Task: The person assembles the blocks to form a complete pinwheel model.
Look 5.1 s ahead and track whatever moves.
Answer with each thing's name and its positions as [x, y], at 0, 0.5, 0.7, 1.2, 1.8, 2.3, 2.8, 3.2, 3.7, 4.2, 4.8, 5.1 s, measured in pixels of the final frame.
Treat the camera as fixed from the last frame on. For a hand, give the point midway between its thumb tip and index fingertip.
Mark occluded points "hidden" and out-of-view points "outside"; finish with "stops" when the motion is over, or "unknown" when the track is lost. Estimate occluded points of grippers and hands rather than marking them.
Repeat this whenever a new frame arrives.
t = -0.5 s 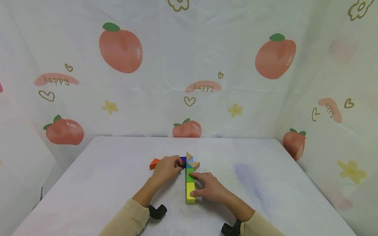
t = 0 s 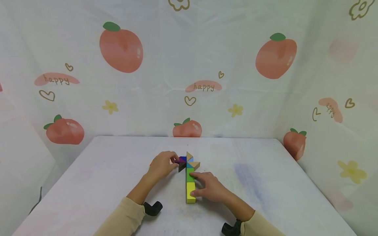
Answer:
orange triangular block: [157, 162] [157, 162] [157, 162] [157, 162] [157, 163] [158, 162] [165, 166] [171, 172] [172, 173] [175, 176] [183, 176] [184, 176]
left hand: [176, 165] [168, 162] [164, 162] [157, 162] [155, 164] [156, 164] [164, 167] [170, 173] [172, 174] [173, 179] [180, 180] [182, 182]

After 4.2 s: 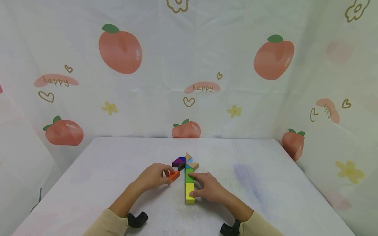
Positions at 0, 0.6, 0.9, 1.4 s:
orange triangular block: [174, 176] [181, 176] [183, 176] [183, 172]
left hand: [172, 180] [179, 181] stops

